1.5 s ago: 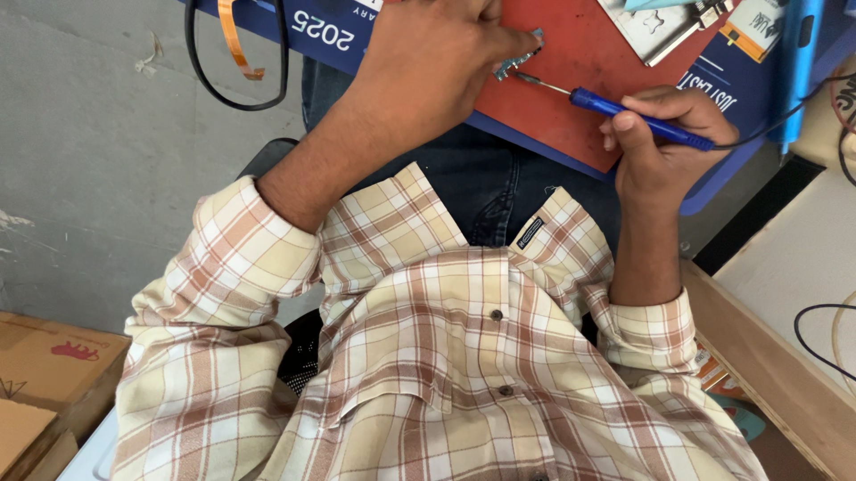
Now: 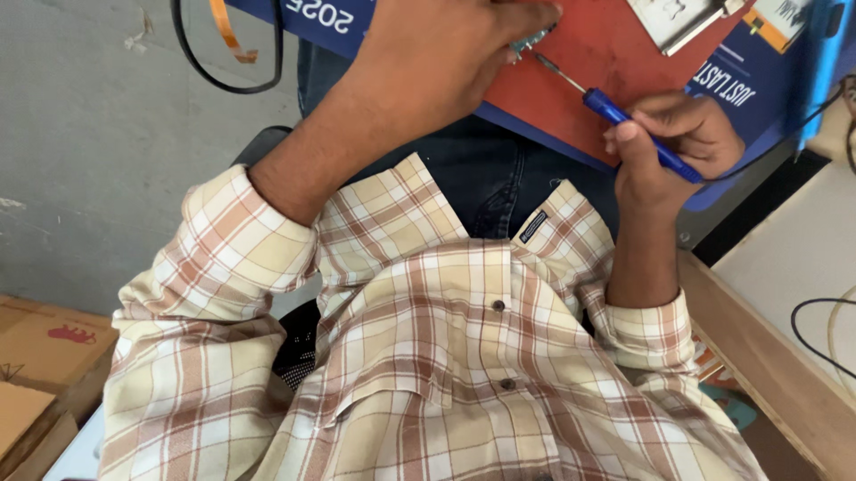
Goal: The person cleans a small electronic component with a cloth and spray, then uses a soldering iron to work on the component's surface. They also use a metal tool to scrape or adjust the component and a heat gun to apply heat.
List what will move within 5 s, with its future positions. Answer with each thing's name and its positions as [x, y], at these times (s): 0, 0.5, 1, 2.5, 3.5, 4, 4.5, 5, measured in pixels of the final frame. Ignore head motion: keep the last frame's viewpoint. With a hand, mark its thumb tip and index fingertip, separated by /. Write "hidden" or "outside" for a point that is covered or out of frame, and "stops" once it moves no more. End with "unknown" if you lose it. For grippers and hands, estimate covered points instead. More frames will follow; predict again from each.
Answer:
blue soldering iron: [621, 120] [611, 124] [615, 124] [612, 125] [616, 119] [671, 92] [660, 100] [662, 105]
small teal circuit board: [532, 37] [533, 43] [534, 41] [531, 44] [531, 47] [534, 47] [535, 57] [539, 59]
left hand: [508, 50]/[540, 17] [506, 60]/[542, 18] [512, 57]/[543, 18] [503, 58]/[543, 16] [500, 51]/[540, 21] [510, 75]/[513, 35] [501, 82]/[523, 53] [507, 68]/[526, 49]
right hand: [627, 117]/[651, 127] [619, 117]/[639, 129] [622, 114]/[640, 128] [621, 115]/[641, 130] [625, 114]/[645, 129] [679, 92]/[687, 88] [670, 89]/[674, 89] [675, 97]/[681, 98]

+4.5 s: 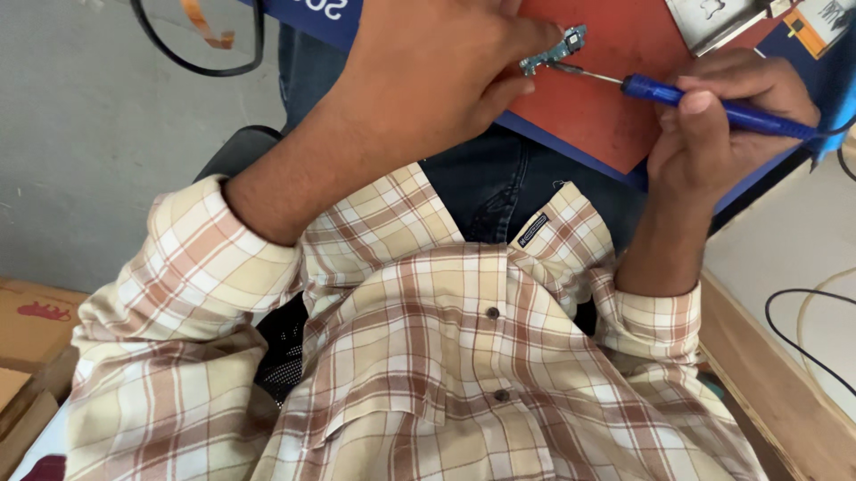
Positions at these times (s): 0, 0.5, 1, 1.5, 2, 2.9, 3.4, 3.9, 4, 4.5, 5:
blue soldering iron: [685, 99] [686, 104] [687, 107] [689, 102] [688, 100] [696, 105] [720, 72] [725, 50] [721, 50] [722, 59] [694, 68]
left hand: [512, 76]/[541, 43] [521, 60]/[544, 37] [527, 53]/[548, 34] [529, 55]/[547, 39] [530, 58]/[549, 36] [523, 58]/[553, 29] [540, 12]/[532, 4] outside outside outside outside
right hand: [699, 88]/[701, 87] [702, 97]/[707, 96] [707, 101]/[713, 100] [704, 93]/[712, 91] [706, 87]/[708, 89] [720, 100]/[723, 93] [739, 79]/[737, 60] [758, 52]/[740, 37] [747, 51]/[733, 36] [736, 62]/[730, 45] [716, 77]/[715, 61]

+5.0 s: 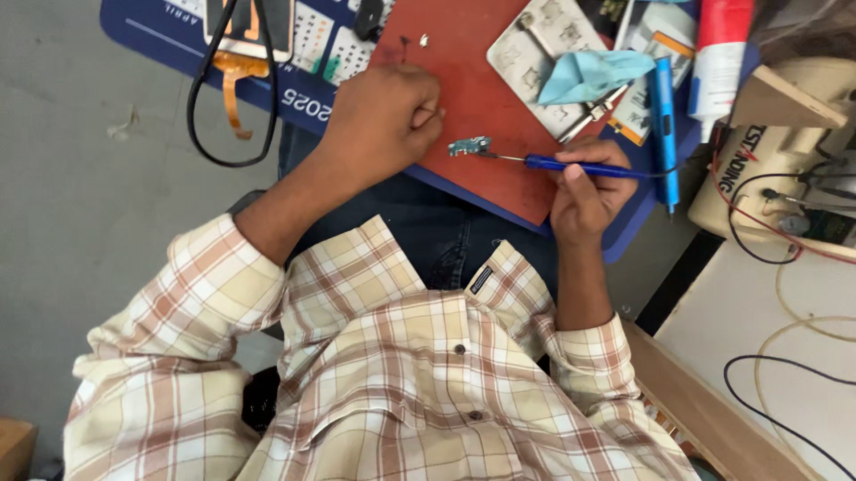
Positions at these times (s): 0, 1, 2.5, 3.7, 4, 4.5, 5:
left hand: [435, 117]/[406, 122] [453, 140]/[421, 130] [447, 138]/[421, 133] [448, 142]/[422, 135] stops

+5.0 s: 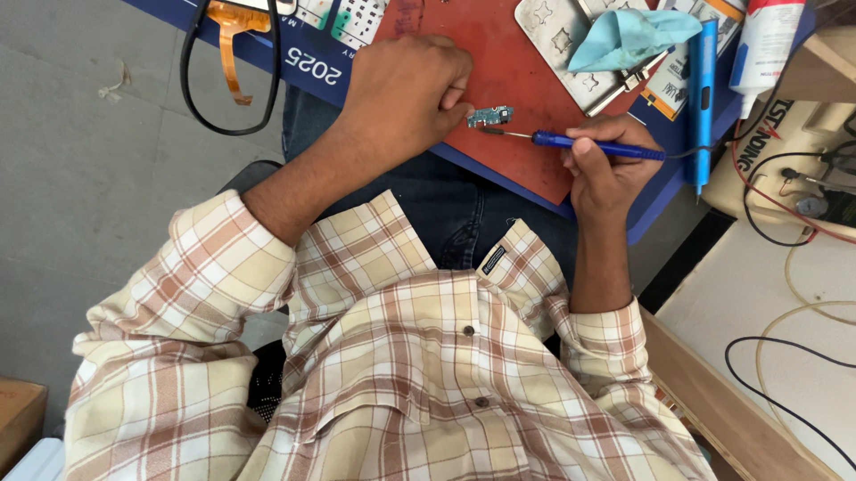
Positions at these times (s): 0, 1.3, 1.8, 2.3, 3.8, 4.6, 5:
blue soldering iron: [572, 143] [602, 120] [592, 114] [594, 106] [589, 110] [575, 110] [576, 108]
small teal circuit board: [490, 116] [498, 89] [498, 89] [498, 89] [495, 84] stops
left hand: [463, 111]/[436, 104] outside unknown
right hand: [581, 137]/[586, 136] [621, 114]/[619, 115] [607, 107]/[602, 109] [604, 101]/[599, 103] [601, 102]/[600, 105] [580, 107]/[582, 105] [583, 102]/[584, 102]

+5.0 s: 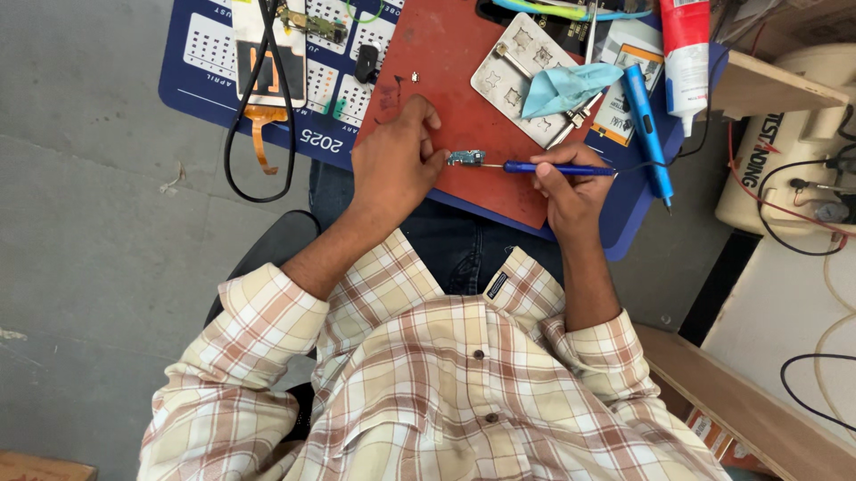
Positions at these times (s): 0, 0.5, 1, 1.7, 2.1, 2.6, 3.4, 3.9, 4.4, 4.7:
left hand: [442, 156]/[429, 126] [443, 155]/[431, 127] [443, 156]/[432, 128] [442, 157]/[430, 129] [442, 158]/[430, 130] [441, 158]/[427, 129] [444, 159]/[419, 147] stops
right hand: [541, 164]/[544, 163] [544, 164]/[545, 163] [546, 164]/[545, 163] [551, 169]/[552, 165] [556, 178]/[563, 165] [559, 173]/[557, 160] [540, 172]/[537, 165] [543, 173]/[538, 162] stops

